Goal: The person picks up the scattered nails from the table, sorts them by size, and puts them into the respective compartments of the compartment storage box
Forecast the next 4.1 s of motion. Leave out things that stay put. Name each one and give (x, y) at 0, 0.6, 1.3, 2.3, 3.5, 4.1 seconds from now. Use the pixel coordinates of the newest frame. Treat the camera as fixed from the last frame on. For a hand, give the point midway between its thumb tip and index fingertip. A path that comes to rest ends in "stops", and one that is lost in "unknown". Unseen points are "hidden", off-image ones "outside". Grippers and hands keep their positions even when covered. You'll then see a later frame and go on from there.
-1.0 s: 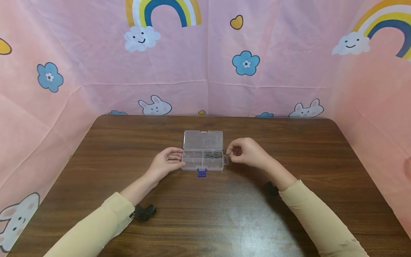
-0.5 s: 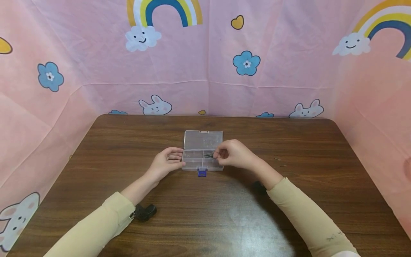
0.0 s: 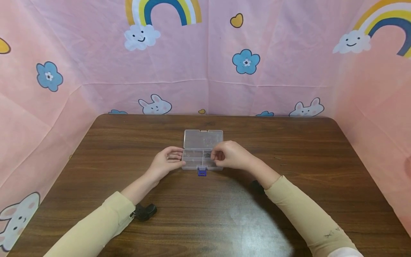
right hand: (209, 160) (211, 159) (240, 155) (267, 154) (271, 158) (272, 159)

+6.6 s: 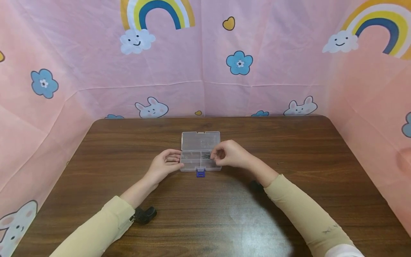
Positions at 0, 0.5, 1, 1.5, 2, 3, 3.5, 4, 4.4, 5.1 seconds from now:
right hand: (208, 159) (207, 161) (209, 160) (223, 156) (241, 156) (269, 158) (276, 159) stops

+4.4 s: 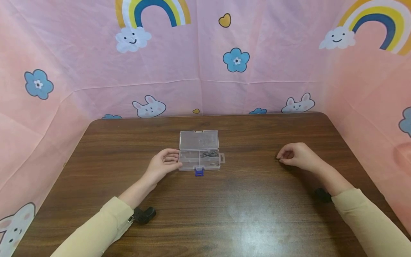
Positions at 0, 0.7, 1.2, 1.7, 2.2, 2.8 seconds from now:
long silver nail: (278, 159) (278, 156) (267, 149) (252, 146) (234, 147) hidden
right hand: (273, 160) (273, 157) (262, 149) (247, 147) (229, 147) unknown

